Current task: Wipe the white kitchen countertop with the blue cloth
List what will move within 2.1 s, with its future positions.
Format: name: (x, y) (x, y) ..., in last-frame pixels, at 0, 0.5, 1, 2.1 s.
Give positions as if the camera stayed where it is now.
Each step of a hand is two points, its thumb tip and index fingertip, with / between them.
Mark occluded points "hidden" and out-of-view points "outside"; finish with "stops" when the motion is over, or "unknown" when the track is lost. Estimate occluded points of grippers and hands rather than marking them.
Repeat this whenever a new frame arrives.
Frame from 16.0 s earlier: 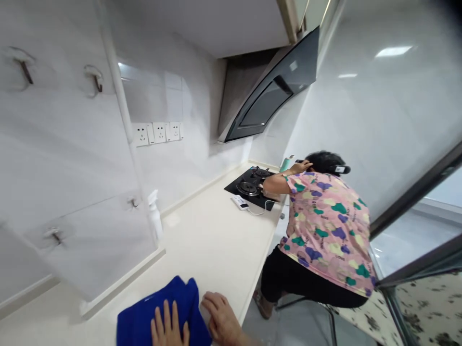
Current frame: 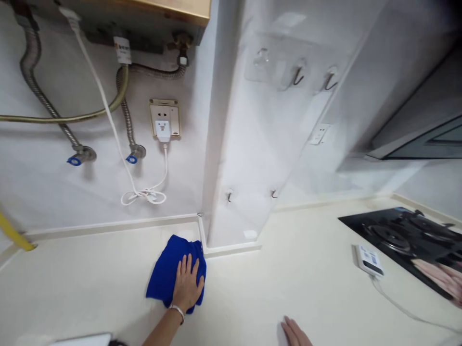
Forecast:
blue cloth: (178, 274) (219, 290) (255, 276) outside
left hand: (199, 276)/(199, 259) (240, 302)/(243, 279) (275, 294)/(280, 277) outside/(235, 340)

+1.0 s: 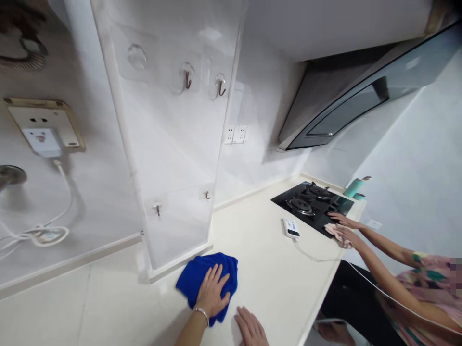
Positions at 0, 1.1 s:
blue cloth: (209, 284) outside
left hand: (228, 294)/(231, 274) outside

